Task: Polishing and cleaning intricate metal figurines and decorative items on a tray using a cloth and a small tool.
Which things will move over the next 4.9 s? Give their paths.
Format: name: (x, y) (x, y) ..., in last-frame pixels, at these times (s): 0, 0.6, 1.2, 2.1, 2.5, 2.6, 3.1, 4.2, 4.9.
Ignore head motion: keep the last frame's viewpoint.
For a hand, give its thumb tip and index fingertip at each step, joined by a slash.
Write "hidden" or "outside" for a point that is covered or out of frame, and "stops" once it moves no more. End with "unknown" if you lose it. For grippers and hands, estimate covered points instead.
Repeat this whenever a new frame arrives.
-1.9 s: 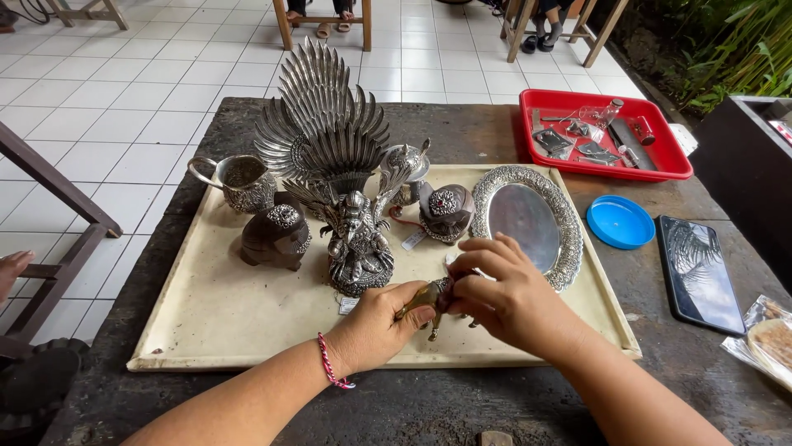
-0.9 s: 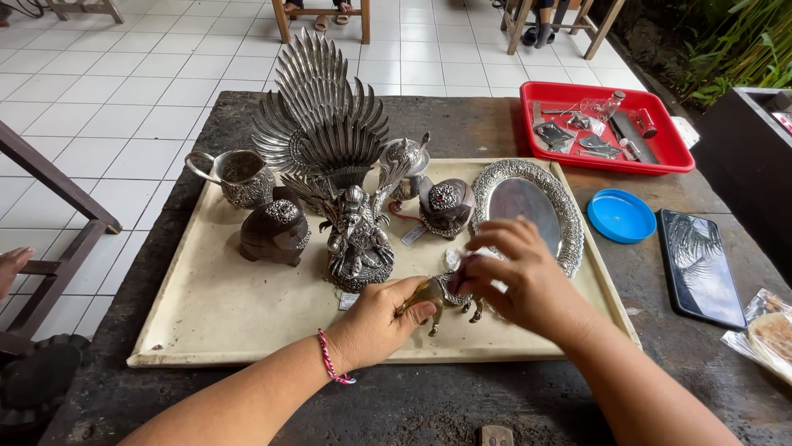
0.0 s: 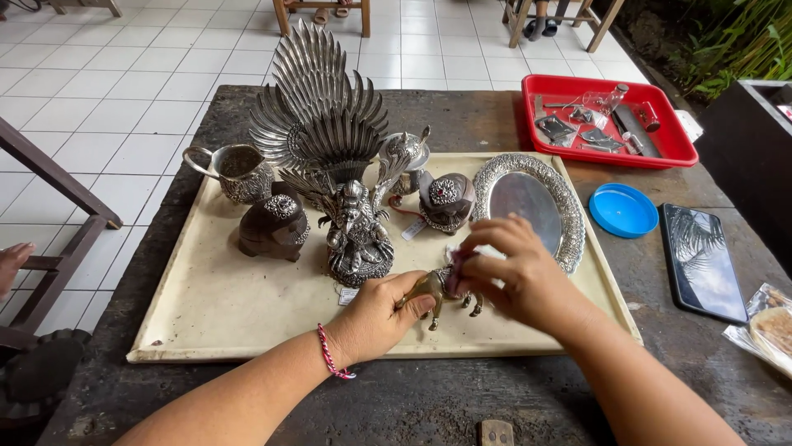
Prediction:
small maroon polishing cloth: (455, 273) (449, 286) (465, 264) (448, 285) (446, 288) (457, 274) (460, 270) stops
right hand: (458, 280)/(461, 268) (451, 292)/(460, 280) (466, 268)/(472, 264) (451, 292)/(459, 282) (448, 293)/(458, 283) (458, 281)/(467, 273) (458, 279)/(468, 270) stops

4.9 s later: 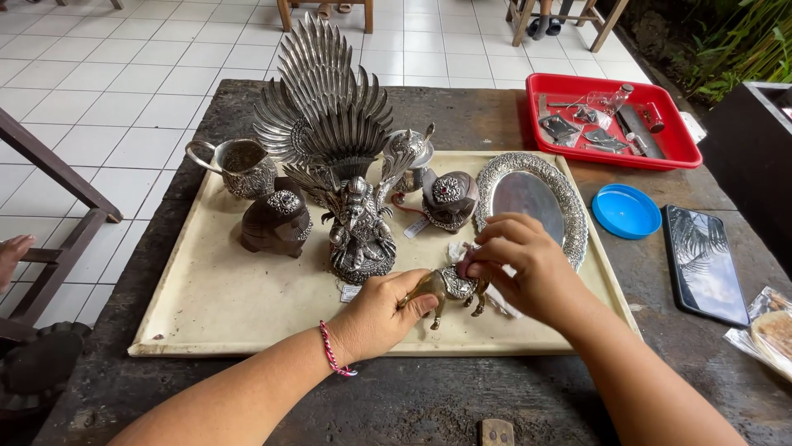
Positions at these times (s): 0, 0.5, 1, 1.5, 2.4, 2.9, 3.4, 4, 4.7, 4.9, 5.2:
brass horse figurine with silver saddle: (447, 285) (433, 290) (443, 284) (447, 286) (432, 290) (449, 288) (434, 294) (452, 296) (451, 292) (438, 292) (436, 292)
small maroon polishing cloth: (465, 264) (448, 281) (458, 272) (462, 268) (448, 277) (468, 264) (444, 283) (471, 271) (469, 266) (453, 278) (451, 279)
right hand: (460, 271)/(470, 264) (449, 287)/(459, 279) (455, 281)/(467, 272) (462, 276)/(469, 267) (447, 288)/(456, 278) (463, 272)/(472, 266) (444, 286)/(455, 279) (464, 275)/(475, 271) (466, 278)/(476, 269) (456, 291)/(465, 279) (451, 290)/(461, 282)

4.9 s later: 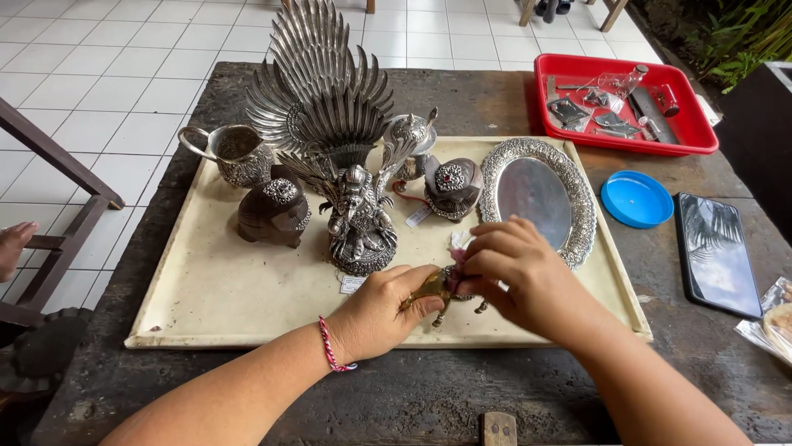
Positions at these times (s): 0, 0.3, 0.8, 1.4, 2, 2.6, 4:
brass horse figurine with silver saddle: (441, 285) (438, 285) (447, 280) (435, 281) (447, 275) (447, 280) (453, 311)
small maroon polishing cloth: (457, 270) (454, 271) (470, 268) (456, 267) (477, 265) (470, 263) (461, 297)
left hand: (443, 298)/(444, 274) (443, 296)/(444, 273) (441, 292)/(443, 272) (441, 292)/(442, 272) (439, 286)/(441, 270) (442, 294)/(443, 271) (440, 317)/(456, 288)
right hand: (459, 283)/(469, 272) (454, 283)/(465, 274) (469, 276)/(483, 272) (449, 294)/(465, 288) (467, 283)/(491, 276) (467, 273)/(482, 268) (466, 297)/(473, 291)

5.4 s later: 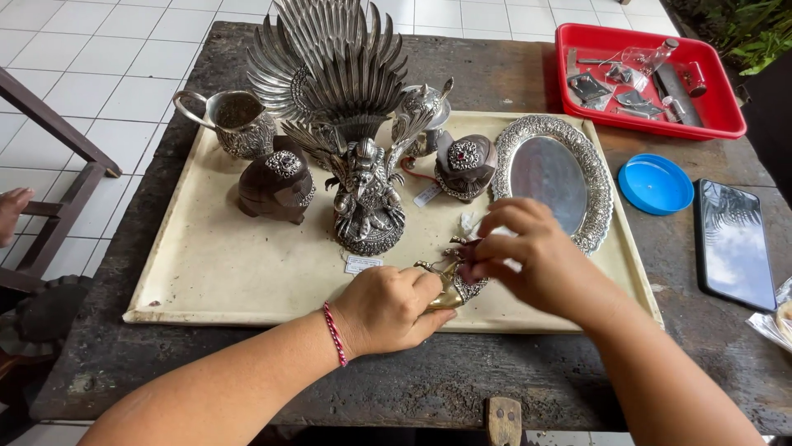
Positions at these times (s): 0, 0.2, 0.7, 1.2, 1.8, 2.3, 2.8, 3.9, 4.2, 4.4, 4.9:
small maroon polishing cloth: (469, 259) (456, 276) (465, 267) (465, 272) (476, 261) (456, 282) (458, 274) (466, 273) (458, 280) (473, 259) (456, 275)
right hand: (473, 271)/(484, 263) (455, 287)/(464, 279) (468, 277)/(479, 268) (462, 285)/(475, 277) (470, 276)/(481, 265) (459, 286)/(467, 281) (459, 284)/(465, 272) (468, 280)/(472, 268) (460, 286)/(466, 277) (472, 276)/(475, 266) (458, 290)/(466, 280)

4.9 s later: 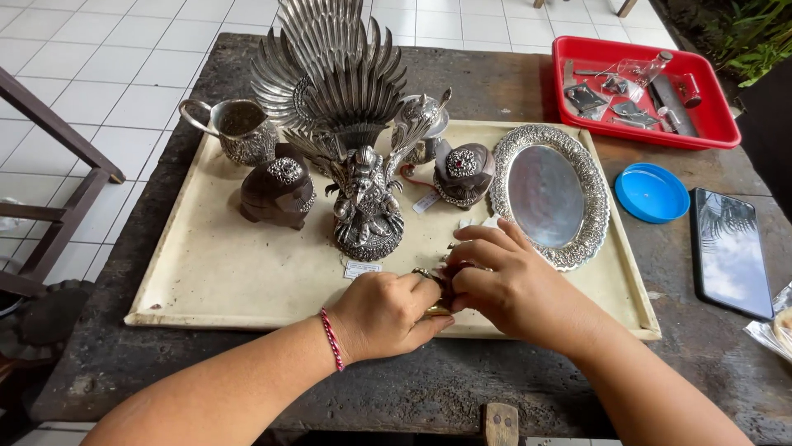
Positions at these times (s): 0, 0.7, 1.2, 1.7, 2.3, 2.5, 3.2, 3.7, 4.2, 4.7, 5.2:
small maroon polishing cloth: (452, 280) (448, 286) (463, 272) (467, 268) (464, 268) (449, 280) (457, 277) (447, 280) (474, 259) (442, 283) (463, 269)
left hand: (449, 321)/(427, 300) (450, 327)/(421, 302) (449, 326)/(417, 300) (446, 324)/(413, 306) (440, 306)/(413, 303) (435, 299)/(416, 305) (426, 298)/(411, 308) (434, 287)/(415, 303) (430, 291)/(414, 305) (434, 298)/(419, 303) (432, 303)/(403, 305)
right hand: (453, 295)/(461, 285) (449, 298)/(460, 286) (467, 280)/(471, 273) (468, 281)/(472, 272) (467, 279)/(472, 266) (452, 293)/(462, 281) (453, 294)/(461, 282) (454, 292)/(462, 280) (469, 273)/(479, 262) (443, 298)/(456, 285) (467, 284)/(468, 274)

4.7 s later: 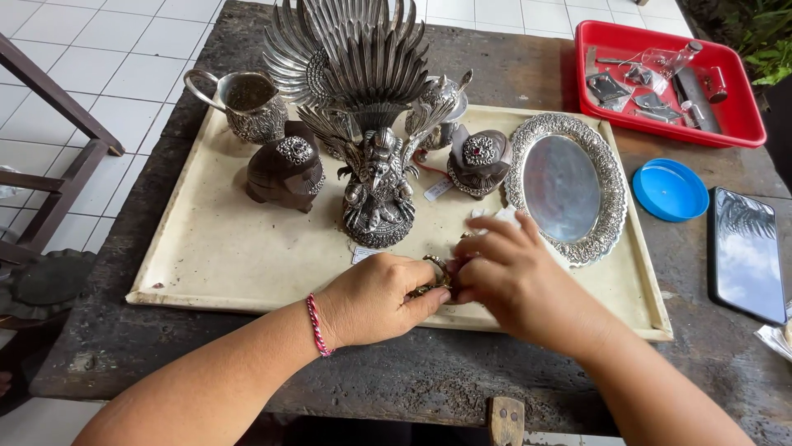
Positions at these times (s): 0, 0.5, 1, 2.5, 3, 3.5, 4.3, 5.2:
brass horse figurine with silver saddle: (443, 282) (456, 282) (454, 284) (453, 282) (453, 282) (453, 282) (459, 281) (461, 276)
small maroon polishing cloth: (454, 278) (477, 264) (478, 263) (485, 258) (471, 273) (489, 254) (482, 261) (481, 257)
left hand: (445, 293)/(429, 296) (443, 297)/(413, 298) (439, 310)/(416, 298) (443, 348)/(435, 284) unknown
right hand: (454, 293)/(468, 280) (480, 280)/(482, 269) (482, 274)/(486, 267) (483, 272)/(486, 259) (478, 290)/(479, 274) (495, 265)/(498, 256) (483, 274)/(483, 260) (486, 273)/(481, 267)

